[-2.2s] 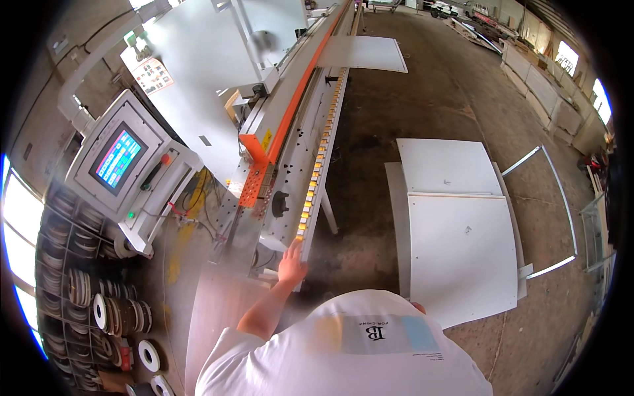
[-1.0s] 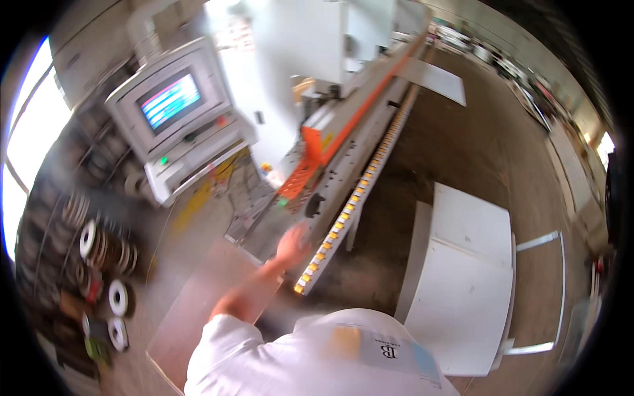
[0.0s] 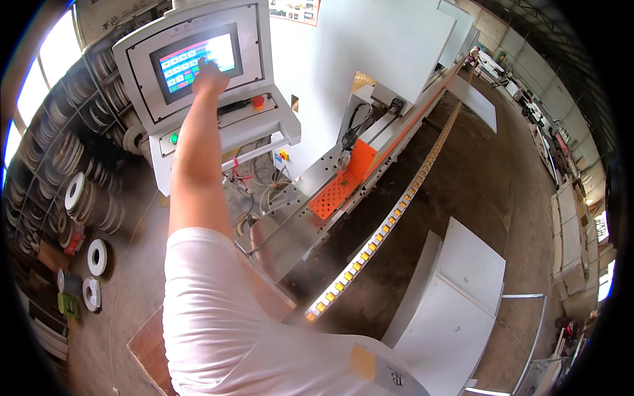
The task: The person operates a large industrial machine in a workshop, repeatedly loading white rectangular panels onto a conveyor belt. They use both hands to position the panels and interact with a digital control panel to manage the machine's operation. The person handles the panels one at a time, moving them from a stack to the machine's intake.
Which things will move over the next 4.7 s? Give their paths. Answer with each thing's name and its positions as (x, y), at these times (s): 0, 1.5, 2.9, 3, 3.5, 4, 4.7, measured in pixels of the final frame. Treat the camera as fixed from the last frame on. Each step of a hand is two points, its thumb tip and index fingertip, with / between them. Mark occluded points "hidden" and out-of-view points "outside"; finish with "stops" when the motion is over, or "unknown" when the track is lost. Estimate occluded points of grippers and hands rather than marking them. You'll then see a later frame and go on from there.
left hand: (220, 75)/(212, 63) (339, 305)/(341, 298) (277, 367)/(277, 363) (278, 363)/(278, 357) (293, 344)/(293, 341) (301, 288)/(307, 286) (308, 275)/(300, 275)
right hand: (379, 335)/(379, 337) (375, 369)/(376, 367) (373, 338)/(372, 334) (374, 340)/(373, 336) (373, 356)/(374, 353) (367, 395)/(367, 394) (356, 393)/(354, 394)

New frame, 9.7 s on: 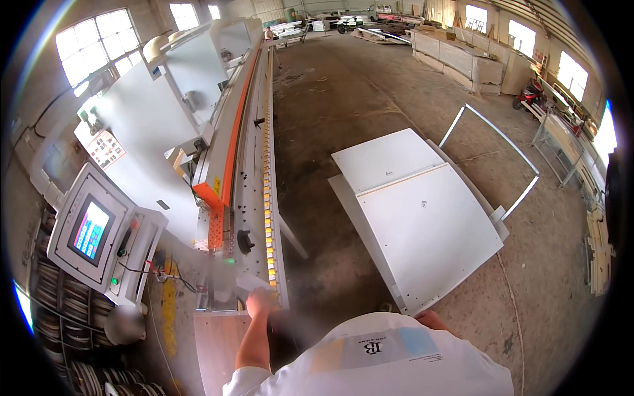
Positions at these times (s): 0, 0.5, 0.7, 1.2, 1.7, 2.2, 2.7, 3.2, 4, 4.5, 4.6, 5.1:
large white grooved panel: (432, 233) (432, 233) (432, 233) (432, 233) (432, 233) (432, 233) (432, 233) (432, 233) (432, 233) (432, 233) (432, 233) (415, 235)
left hand: (265, 295)/(265, 291) (266, 294)/(266, 291) (268, 291)/(265, 294) (274, 287)/(266, 285) (288, 290)/(274, 283) (298, 292)/(284, 283) (301, 282)/(288, 270) (357, 244)/(354, 238) (346, 218)/(337, 222) (353, 214)/(347, 226) (352, 212)/(345, 224) (313, 235)/(307, 249)
right hand: (413, 322)/(415, 320) (413, 323)/(416, 321) (414, 321)/(417, 321) (414, 320)/(416, 321) (415, 317)/(417, 315) (409, 311)/(410, 313) (420, 319)/(418, 324) (424, 317)/(426, 322) (440, 323)/(434, 339) (457, 323)/(445, 333) (461, 322)/(450, 330) (479, 297)/(468, 305)

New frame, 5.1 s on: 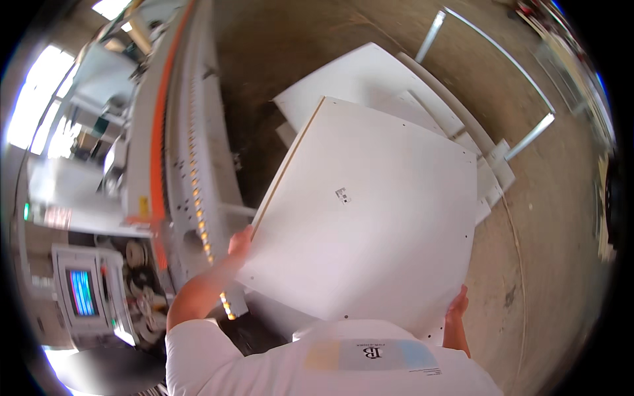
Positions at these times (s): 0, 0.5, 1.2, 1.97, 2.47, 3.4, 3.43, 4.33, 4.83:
large white grooved panel: (371, 213) (293, 260) (256, 307) (247, 295) (233, 270) (219, 216) (219, 215) (199, 58) (199, 58)
left hand: (247, 227)/(249, 240) (220, 329)/(230, 334) (239, 369)/(226, 361) (239, 355)/(225, 346) (225, 330)/(211, 320) (202, 271)/(195, 264) (203, 269)/(196, 262) (237, 279)/(231, 267) (237, 277)/(235, 270)
right hand: (463, 285)/(450, 288) (438, 252)/(431, 252) (380, 300)/(380, 297) (366, 305)/(367, 302) (344, 274)/(349, 272) (318, 223)/(327, 212) (314, 227)/(322, 215) (369, 275)/(375, 270) (351, 262)/(357, 258)

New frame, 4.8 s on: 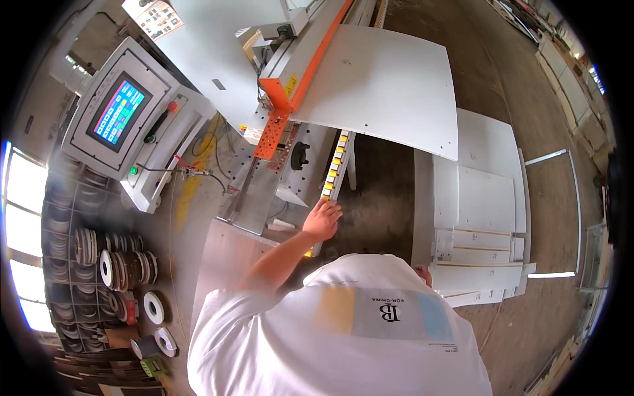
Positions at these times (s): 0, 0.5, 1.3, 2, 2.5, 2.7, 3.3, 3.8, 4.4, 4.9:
left hand: (335, 222)/(340, 214) (337, 223)/(340, 215) (332, 218)/(337, 208) (130, 130)/(123, 123) (136, 122)/(131, 111) (138, 119)/(133, 110) (214, 211)/(213, 208) (375, 256)/(377, 250) (377, 270)/(374, 266) (397, 266)/(395, 262)
right hand: (411, 269)/(414, 268) (413, 271)/(414, 271) (421, 263)/(421, 263) (412, 253)/(413, 254) (412, 254)/(413, 257) (412, 255)/(413, 258) (406, 263)/(407, 265) (423, 279)/(422, 282) (429, 289)/(420, 294) (436, 293)/(425, 291)

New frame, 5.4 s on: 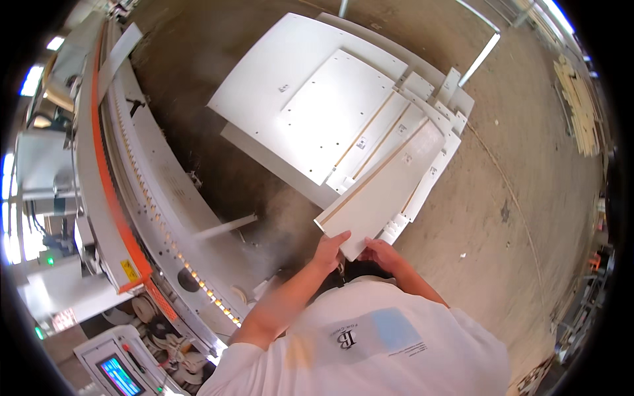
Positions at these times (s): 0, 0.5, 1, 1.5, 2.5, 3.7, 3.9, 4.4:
narrow white grooved board: (384, 190) (283, 264) (214, 331) (208, 350) (202, 329) (168, 286) (162, 282) hidden
left hand: (348, 233)/(349, 224) (250, 321)/(253, 317) (263, 375)/(267, 375) (239, 339)/(226, 341) (212, 308)/(201, 307) (210, 318)/(201, 313) (216, 301)/(208, 294) (316, 278)/(315, 270)
right hand: (368, 237)/(357, 244) (347, 205)/(338, 202) (218, 288)/(223, 287) (244, 307)/(247, 306) (364, 245)/(365, 242) (361, 259)/(366, 253) (377, 259)/(380, 258) (379, 245)/(380, 245)

